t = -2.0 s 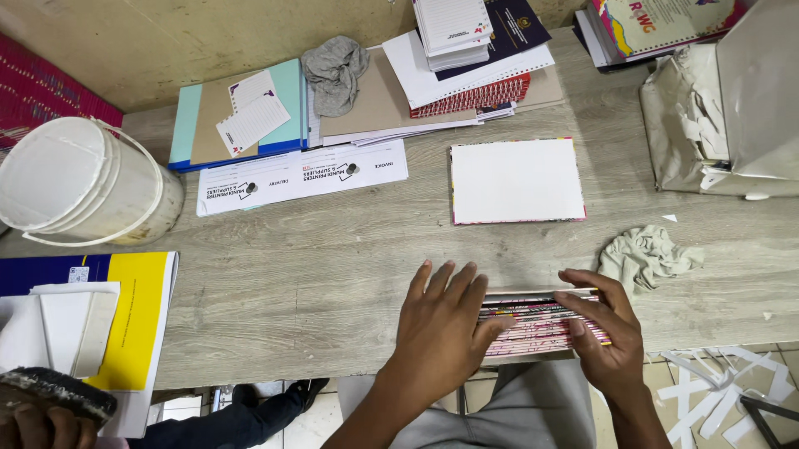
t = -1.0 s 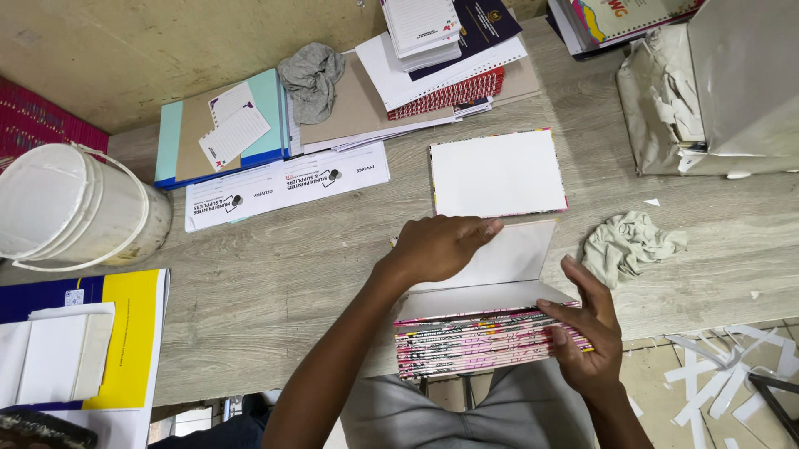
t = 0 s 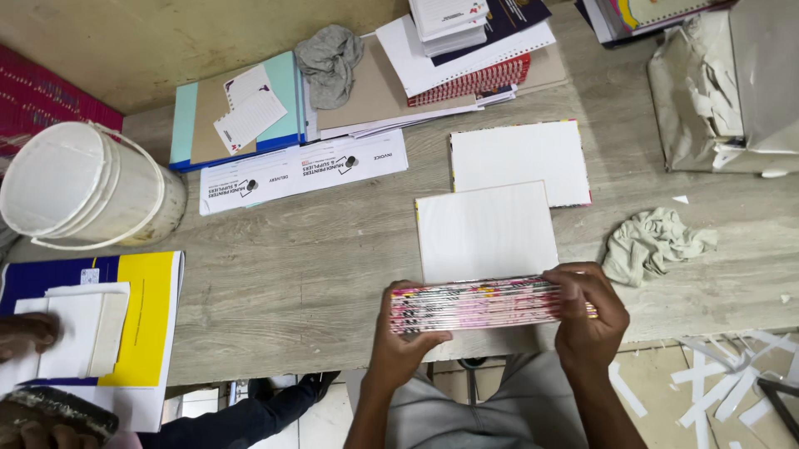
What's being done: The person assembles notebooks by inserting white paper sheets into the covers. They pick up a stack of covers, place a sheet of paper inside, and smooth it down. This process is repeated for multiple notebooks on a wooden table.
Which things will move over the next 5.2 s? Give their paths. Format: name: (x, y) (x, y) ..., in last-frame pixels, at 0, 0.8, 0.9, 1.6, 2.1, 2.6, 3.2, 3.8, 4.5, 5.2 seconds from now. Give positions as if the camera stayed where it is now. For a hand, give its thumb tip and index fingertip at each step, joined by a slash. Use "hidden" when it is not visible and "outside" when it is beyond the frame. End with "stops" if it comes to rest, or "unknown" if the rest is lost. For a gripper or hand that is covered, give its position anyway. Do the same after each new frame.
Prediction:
stack of pink floral notebook covers: (484, 309) (319, 294) stops
pink floral cover with white lining: (487, 233) (506, 282) (501, 286) (492, 286) (492, 286) (492, 286) (492, 286) (492, 286) (492, 286) (510, 323)
crumpled pale grey-green wiping cloth: (654, 244) (654, 244) (654, 244) (534, 281) (516, 254) (491, 238) (527, 255) (523, 242) (599, 231) (626, 231)
left hand: (447, 346)/(417, 297) (270, 293)/(282, 308) (267, 299)/(266, 315) (431, 283)/(463, 281) (427, 281)/(463, 283) (424, 283)/(458, 290) (420, 287)/(451, 293) (531, 357)/(511, 359) (525, 355)/(510, 362) (439, 336)/(442, 311)
right hand: (570, 294)/(546, 286) (572, 289)/(571, 268) (588, 289)/(587, 271) (535, 321)/(524, 285) (525, 281)/(512, 260) (494, 268)/(481, 253) (529, 277)/(525, 259) (527, 256)/(526, 242) (597, 242)/(605, 233) (576, 294)/(561, 286)

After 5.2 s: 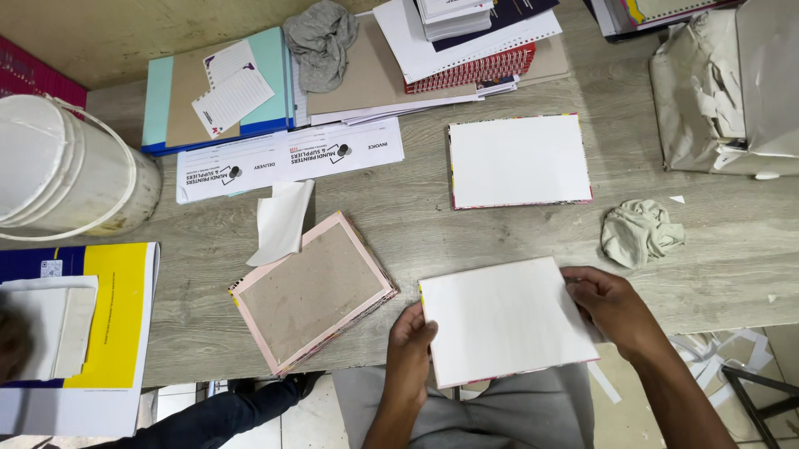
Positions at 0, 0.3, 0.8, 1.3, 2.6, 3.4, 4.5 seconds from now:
stack of pink floral notebook covers: (313, 293) (313, 293) (313, 293) (313, 293) (312, 300) (454, 324) (533, 289)
pink floral cover with white lining: (507, 321) (499, 312) (525, 239) (530, 146) (507, 272) (507, 272) (526, 251)
left hand: (436, 335)/(438, 309) (435, 327)/(446, 317) (432, 270)/(445, 266) (460, 180)/(470, 151) (261, 340)/(272, 331) (381, 343)/(381, 319) (458, 327)/(445, 270)
right hand: (574, 293)/(558, 284) (564, 290)/(552, 282) (620, 216)/(595, 232) (598, 164)/(600, 145) (346, 261)/(356, 299) (501, 304)/(488, 302) (591, 312)/(593, 259)

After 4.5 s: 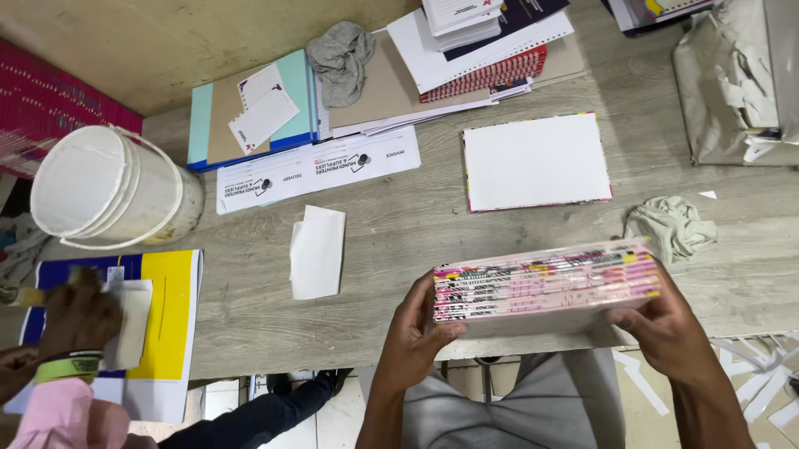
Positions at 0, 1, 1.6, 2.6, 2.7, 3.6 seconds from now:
stack of pink floral notebook covers: (544, 292) (509, 299) stops
glued white paper sheet: (317, 252) (319, 247) (365, 310) (507, 394) (509, 359) (507, 299)
left hand: (466, 329)/(455, 274) (292, 238)/(288, 236) (344, 302)/(347, 299) (414, 356)/(414, 354) (406, 339)/(402, 340) (443, 291)/(425, 265)
right hand: (609, 314)/(612, 260) (611, 273)/(611, 262) (585, 293)/(587, 277) (595, 406)/(590, 397) (619, 368)/(616, 367) (573, 271)/(580, 260)

